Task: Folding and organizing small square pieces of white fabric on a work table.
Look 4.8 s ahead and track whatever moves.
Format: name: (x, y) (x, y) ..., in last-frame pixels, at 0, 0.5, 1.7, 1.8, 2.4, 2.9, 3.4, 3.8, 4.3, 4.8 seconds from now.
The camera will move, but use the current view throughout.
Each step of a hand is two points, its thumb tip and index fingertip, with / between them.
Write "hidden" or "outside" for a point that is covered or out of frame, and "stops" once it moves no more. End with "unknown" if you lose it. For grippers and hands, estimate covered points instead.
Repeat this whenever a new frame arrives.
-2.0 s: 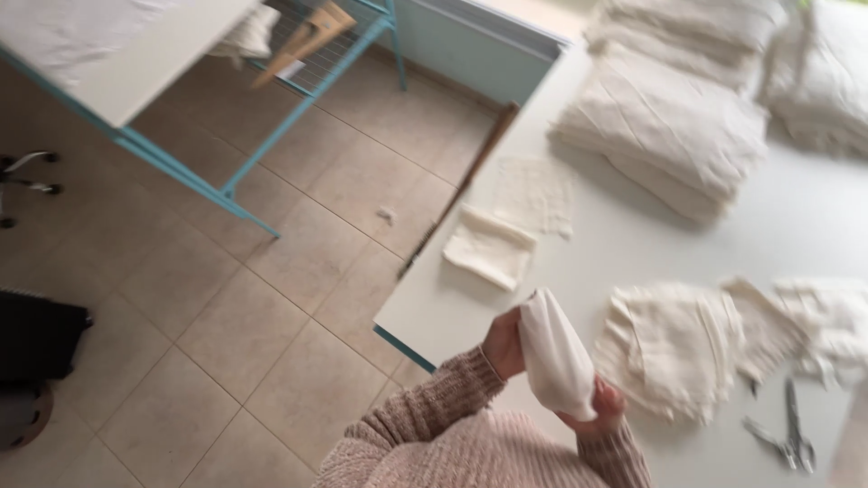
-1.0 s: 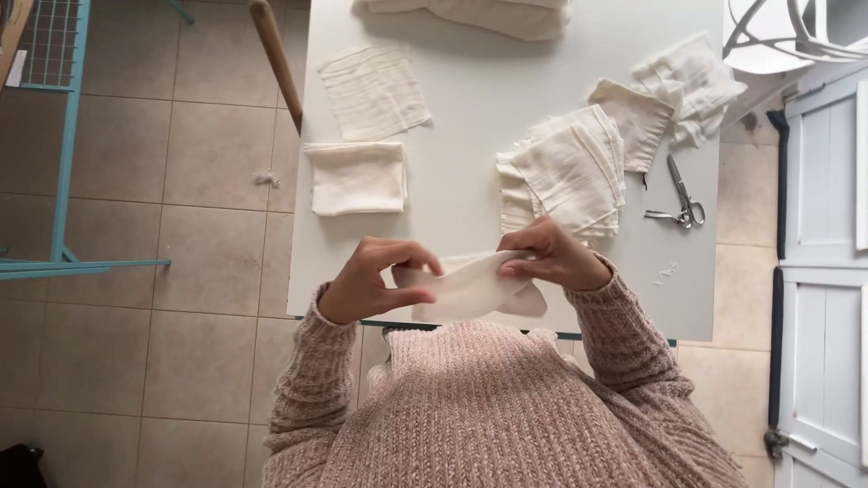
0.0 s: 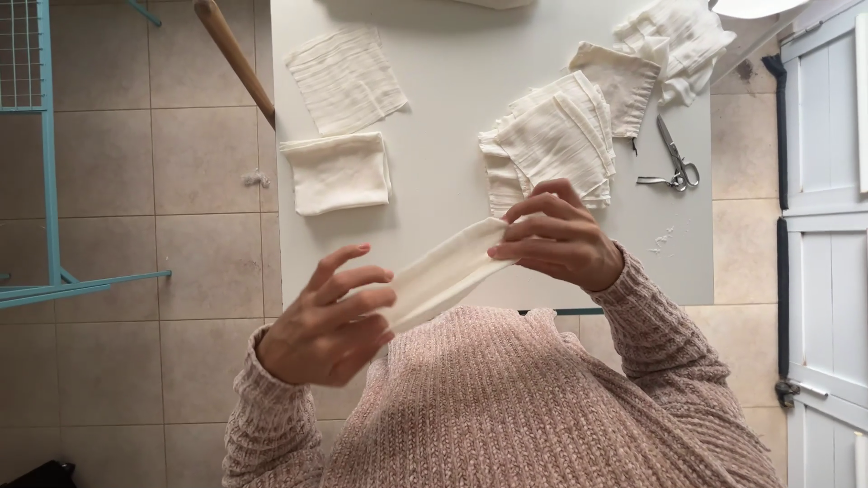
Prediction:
white fabric square: (445, 274) (437, 258) (444, 269) (448, 265) (461, 253) (456, 252) (468, 246) (493, 249) (486, 260) (486, 262)
left hand: (390, 326)/(378, 325) (377, 285)/(366, 288) (401, 252)/(398, 248) (398, 253)/(397, 248) (411, 276)/(403, 266) (423, 281)/(432, 271) (455, 268)/(453, 265) (481, 272)/(471, 259) (483, 241)/(478, 237) (463, 232)/(461, 227)
right hand: (499, 255)/(495, 253) (498, 237)/(509, 228) (484, 255)/(491, 250) (493, 245)/(499, 244) (564, 156)/(567, 148) (673, 177)/(685, 173) (540, 304)/(534, 288) (474, 287)/(469, 282) (475, 294)/(476, 291) (482, 302)/(485, 306)

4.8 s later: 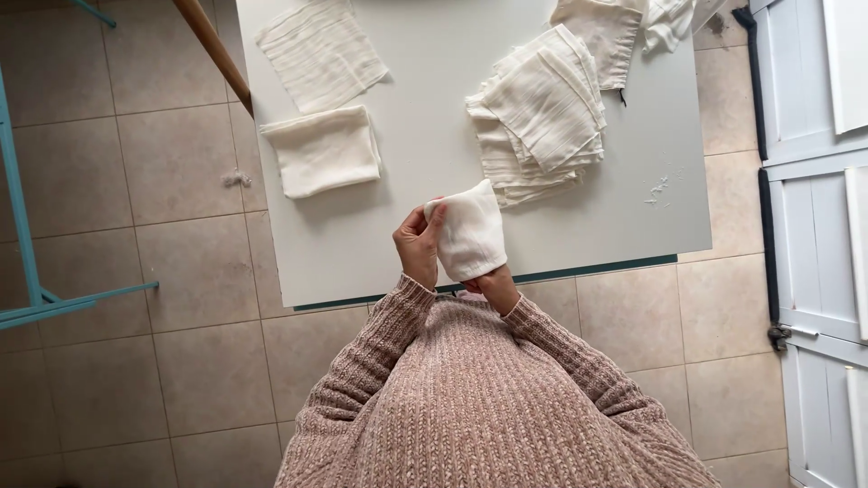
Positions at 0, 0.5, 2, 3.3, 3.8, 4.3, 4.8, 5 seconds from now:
white fabric square: (469, 232) (471, 236) (416, 224) (409, 228) (321, 153) (314, 152) stops
white fabric square: (542, 104) (542, 104) (542, 104) (542, 104) (542, 104) (542, 104) (520, 74) (492, 107)
left hand: (442, 204)/(440, 199) (440, 206)/(443, 207) (390, 183)/(394, 182) (363, 208)/(347, 210) (264, 126)/(241, 108) (366, 116)/(343, 80) (432, 121)/(437, 103) (442, 124)/(447, 118)
right hand: (470, 273)/(474, 276) (467, 270)/(476, 275) (443, 224)/(435, 194) (419, 202)/(419, 184) (334, 107)/(344, 93) (491, 108)/(507, 93) (517, 91)/(517, 91) (520, 88)/(517, 88)

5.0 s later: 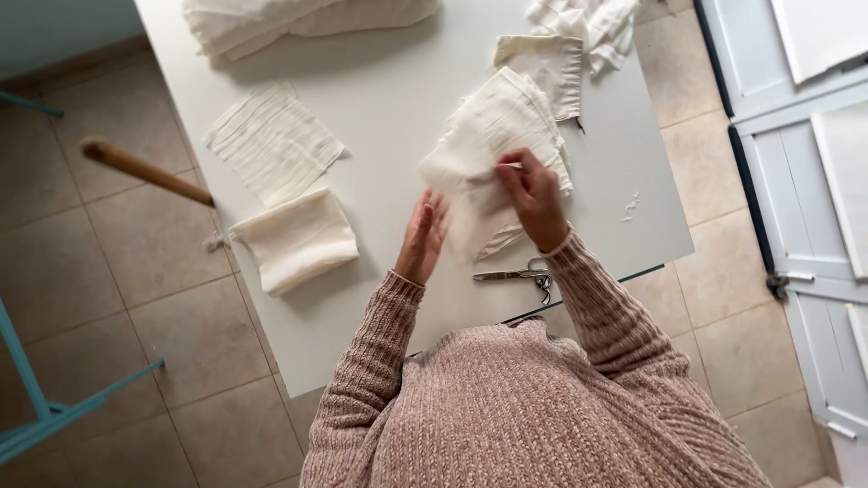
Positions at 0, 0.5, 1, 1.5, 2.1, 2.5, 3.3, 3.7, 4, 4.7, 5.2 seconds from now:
white fabric square: (475, 183) (447, 217) (426, 248) (416, 271) (431, 295) (427, 296) (414, 298) (398, 307) (412, 338) (445, 354) (414, 370)
left hand: (429, 209)/(430, 190) (428, 235)/(433, 220) (389, 246)/(397, 240) (392, 258)/(392, 263) (425, 298)/(418, 281) (387, 284)/(405, 280) (376, 312)/(390, 278) (375, 302)/(385, 273) (361, 310)/(365, 286) (402, 423)/(405, 422) (382, 458)/(351, 454)
right hand: (500, 168)/(497, 165) (431, 241)/(443, 229) (457, 227)/(463, 225) (424, 285)/(429, 264) (438, 273)/(432, 260) (420, 271)/(418, 264) (431, 274)/(414, 258) (399, 307)/(384, 303) (455, 361)/(455, 367) (466, 304)/(464, 302) (461, 340)/(472, 324)

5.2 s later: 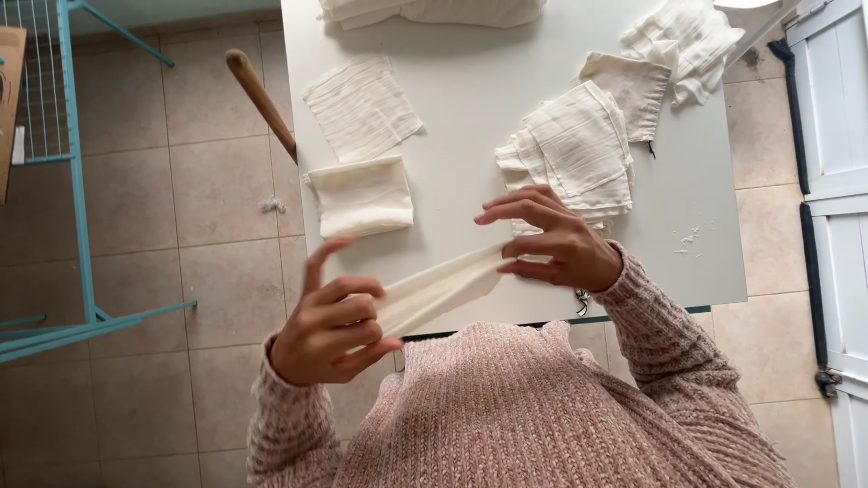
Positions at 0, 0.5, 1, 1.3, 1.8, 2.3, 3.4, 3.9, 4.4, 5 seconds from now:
white fabric square: (441, 289) (424, 278) (447, 272) (443, 275) (444, 290) (449, 268) (452, 240) (445, 250) (365, 194) (348, 198)
left hand: (399, 340)/(370, 338) (379, 289)/(360, 292) (433, 258)/(426, 249) (404, 274)/(410, 268) (394, 282)/(404, 277) (442, 255)/(439, 251) (455, 264)/(457, 235) (410, 245)/(401, 246) (322, 190)/(310, 184) (412, 178)/(388, 141)
right hand: (492, 268)/(505, 260) (481, 243)/(488, 238) (444, 261)/(444, 232) (468, 268)/(471, 256) (478, 261)/(487, 260) (465, 279)/(469, 252) (451, 259)/(446, 227) (469, 230)/(471, 216) (390, 159)/(399, 144) (549, 173)/(560, 162)

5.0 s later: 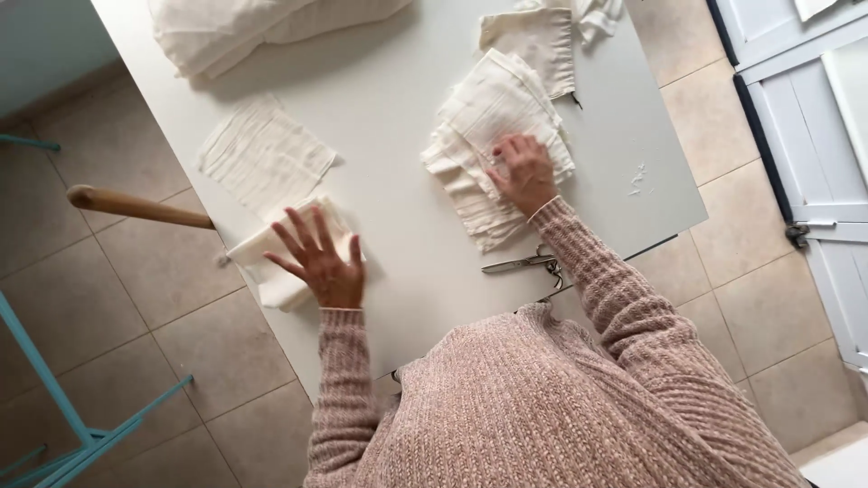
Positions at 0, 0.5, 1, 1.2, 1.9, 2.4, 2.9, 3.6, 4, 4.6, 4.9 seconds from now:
white fabric square: (505, 115) (459, 175) (416, 239) (408, 265) (431, 300) (434, 309) (401, 316) (417, 327) (415, 324) (410, 329) (424, 341)
left hand: (357, 233)/(318, 206) (426, 242)/(429, 219) (383, 272)/(419, 242) (390, 293)/(424, 269) (418, 312)/(421, 304) (400, 313)/(390, 290) (391, 318)/(382, 317) (383, 346)/(396, 317) (378, 355)/(391, 325) (336, 320)/(357, 302) (347, 316)/(370, 305)
right hand: (491, 167)/(498, 155) (485, 165)/(488, 162) (417, 288)/(422, 275) (411, 308)/(417, 296) (435, 302)/(440, 297) (428, 271)/(426, 272) (396, 308)/(395, 300) (421, 326)/(403, 305) (419, 306)/(401, 295) (427, 302)/(410, 313) (447, 336)/(433, 350)

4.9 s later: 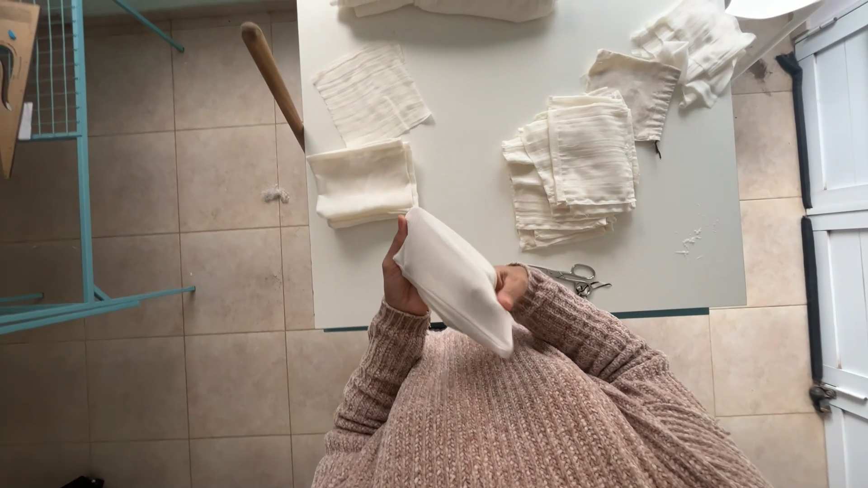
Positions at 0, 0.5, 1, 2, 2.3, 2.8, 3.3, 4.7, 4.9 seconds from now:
white fabric square: (453, 279) (439, 273) (443, 294) (438, 290) (438, 311) (403, 268) (393, 277) (418, 215) (423, 220)
left hand: (398, 225)/(422, 224) (410, 270)/(417, 258) (397, 262)/(401, 244) (396, 326)/(401, 328) (374, 332)/(374, 337) (383, 294)/(382, 304) (351, 301)/(351, 307) (371, 228)/(375, 224) (373, 222)/(373, 216)
right hand: (478, 278)/(461, 285) (489, 286)/(476, 290) (523, 296)/(511, 297) (495, 268)/(500, 264) (496, 271)/(500, 268) (413, 294)/(384, 220) (433, 246)/(426, 229) (457, 173)/(459, 172) (453, 178)/(457, 176)

